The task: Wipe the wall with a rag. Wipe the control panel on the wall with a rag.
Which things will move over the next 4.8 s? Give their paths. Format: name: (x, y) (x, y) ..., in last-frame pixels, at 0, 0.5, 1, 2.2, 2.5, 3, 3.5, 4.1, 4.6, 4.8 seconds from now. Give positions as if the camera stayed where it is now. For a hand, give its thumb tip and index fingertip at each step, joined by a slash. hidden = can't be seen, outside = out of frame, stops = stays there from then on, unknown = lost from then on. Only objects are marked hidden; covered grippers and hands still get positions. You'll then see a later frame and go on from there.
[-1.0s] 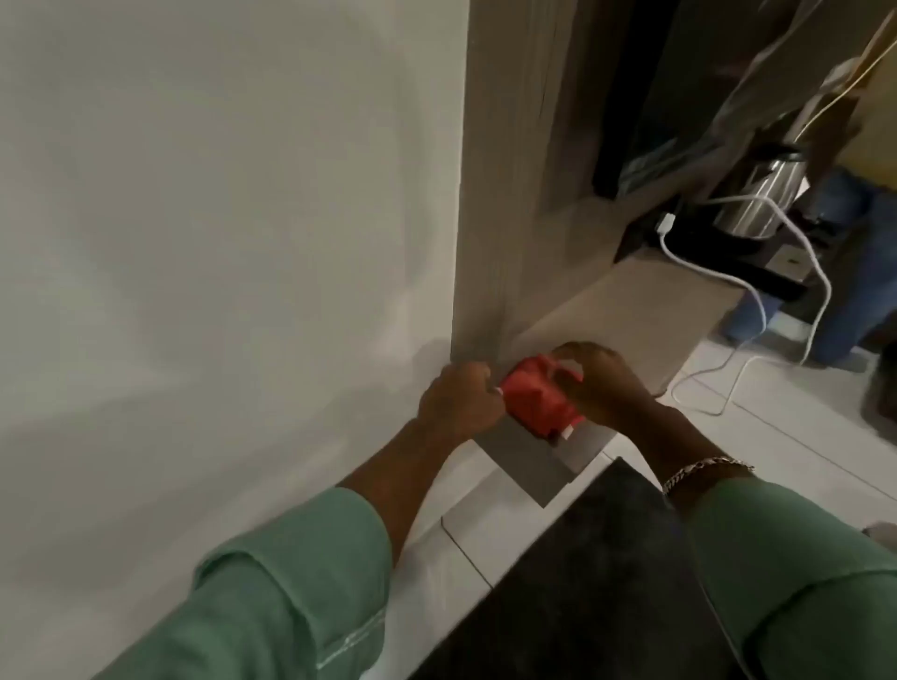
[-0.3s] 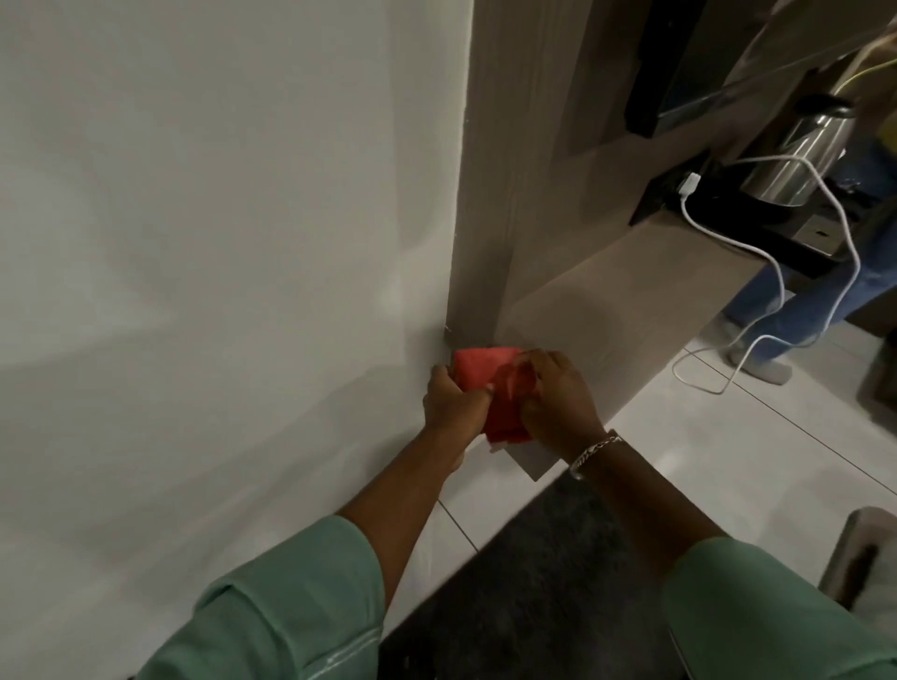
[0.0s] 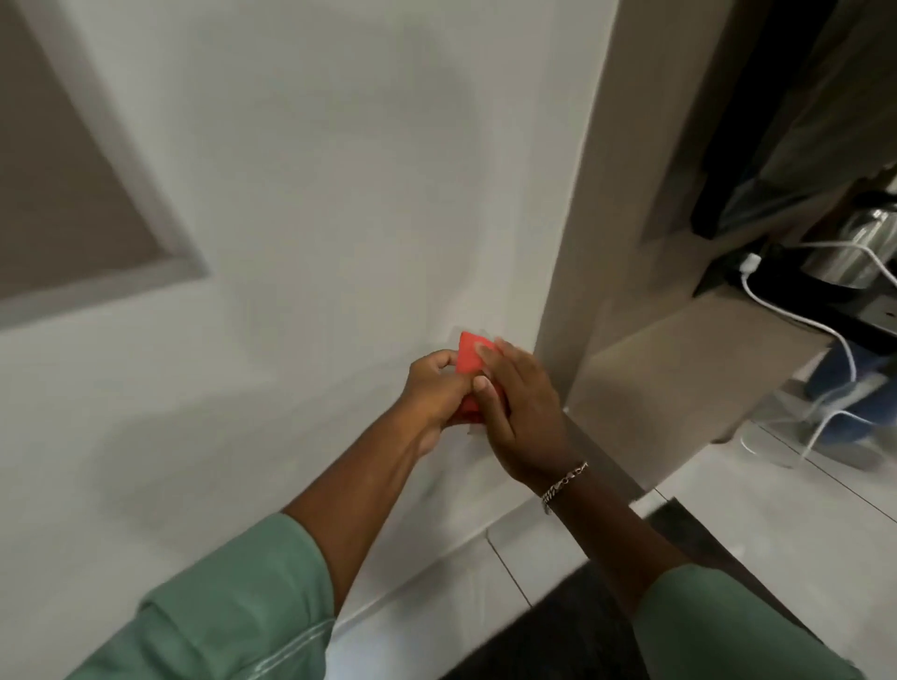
red folded rag: (475, 373) outside hidden outside outside outside outside outside outside outside
left hand: (487, 375)/(483, 368) outside unknown
right hand: (480, 380)/(478, 346) outside unknown

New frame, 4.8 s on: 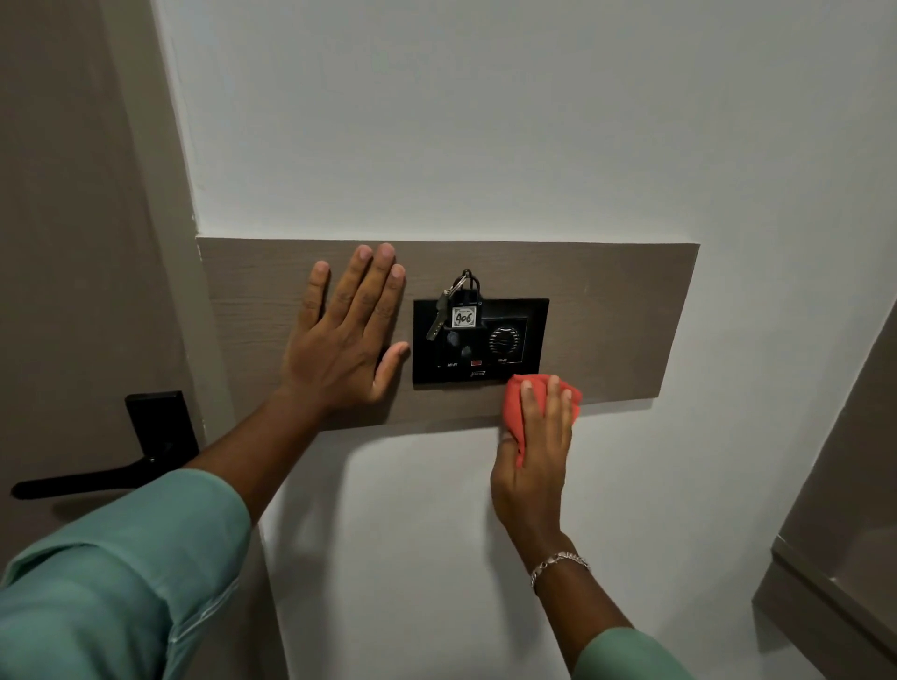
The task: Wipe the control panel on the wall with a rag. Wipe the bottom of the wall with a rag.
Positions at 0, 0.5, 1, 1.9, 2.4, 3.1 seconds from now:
red folded rag: (538, 411) (476, 363) (488, 332) (526, 358) (666, 413) (845, 552)
left hand: (404, 334)/(392, 260) (403, 336)/(391, 262) (404, 335)/(390, 262) (503, 361)/(484, 320) (631, 399)/(627, 391) (834, 553)/(810, 543)
right hand: (511, 436)/(528, 378) (428, 379)/(477, 326) (431, 336)/(486, 291) (495, 378)/(534, 312) (687, 474)/(658, 435) (857, 527)/(846, 543)

